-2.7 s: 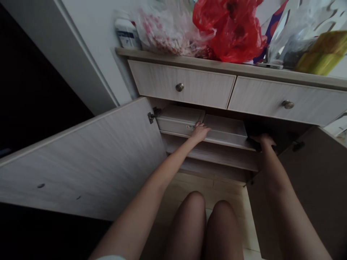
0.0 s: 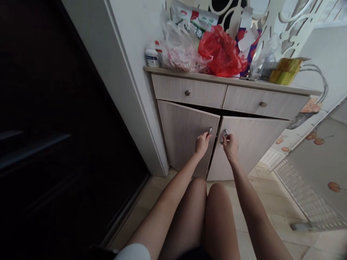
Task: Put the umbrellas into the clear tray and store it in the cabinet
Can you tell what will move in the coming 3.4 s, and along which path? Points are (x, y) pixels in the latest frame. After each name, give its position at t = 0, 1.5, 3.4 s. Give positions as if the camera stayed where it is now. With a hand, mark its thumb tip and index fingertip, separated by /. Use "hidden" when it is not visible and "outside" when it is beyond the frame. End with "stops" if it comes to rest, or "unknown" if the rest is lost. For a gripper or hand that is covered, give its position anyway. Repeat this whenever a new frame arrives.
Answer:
left hand: (209, 136)/(210, 135) (213, 128)/(213, 129) (215, 126)/(213, 127)
right hand: (223, 136)/(224, 139) (220, 127)/(220, 129) (221, 124)/(221, 129)

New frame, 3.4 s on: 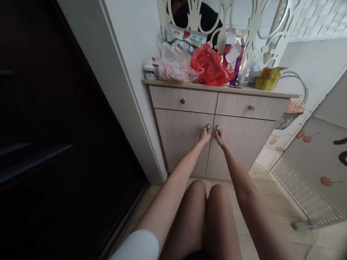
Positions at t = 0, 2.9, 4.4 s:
light wood cabinet door: (184, 142) (132, 155) (132, 155)
light wood cabinet door: (241, 147) (285, 173) (285, 173)
clear plastic tray: hidden (216, 130) (212, 181)
left hand: (210, 130)/(209, 131) (203, 131)/(204, 133) (189, 180)/(190, 177)
right hand: (215, 128)/(216, 132) (230, 134)/(230, 135) (239, 144)/(240, 143)

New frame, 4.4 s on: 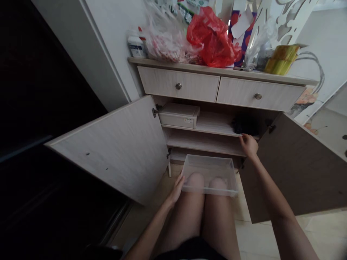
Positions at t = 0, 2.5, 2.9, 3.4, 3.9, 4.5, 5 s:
navy blue folded umbrella: hidden (245, 125) (234, 141) (217, 166) (210, 172) (210, 175) (210, 175)
right hand: (240, 138)/(241, 137) (244, 131)/(244, 130) unknown

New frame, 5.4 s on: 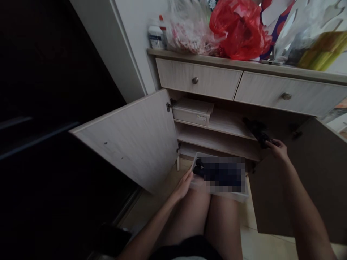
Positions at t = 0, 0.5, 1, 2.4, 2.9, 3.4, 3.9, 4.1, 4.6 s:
clear plastic tray: (220, 176) (221, 179) (219, 176) (218, 178) (220, 178) (219, 176) (237, 179) (249, 165) (247, 159)
white plastic storage box: (192, 112) (192, 112) (192, 112) (193, 112) (202, 115) (210, 118) (192, 122) (187, 134) (193, 139)
dark plaid folded umbrella: (257, 144) (228, 186) (220, 184) hidden hidden (247, 172) stops
left hand: (193, 171)/(194, 166) (193, 172)/(196, 165) (192, 172)/(195, 165) (197, 125)/(196, 117) (214, 120)/(216, 118) (198, 111)/(197, 116) (168, 120)/(171, 123) (160, 131)/(165, 133) (165, 138)/(169, 139)

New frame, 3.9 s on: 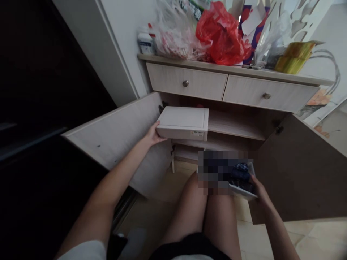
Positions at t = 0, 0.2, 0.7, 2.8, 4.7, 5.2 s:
clear plastic tray: (229, 174) (239, 160) (237, 154) hidden hidden hidden
white plastic storage box: (183, 123) (179, 135) (185, 140) (214, 121) (215, 113) (216, 113)
left hand: (159, 122)/(163, 125) (152, 134)/(157, 135) (157, 139)/(162, 141) (195, 117)/(194, 120) unknown
right hand: (249, 173)/(242, 172) (261, 166)/(255, 165) (259, 158)/(254, 156) unknown

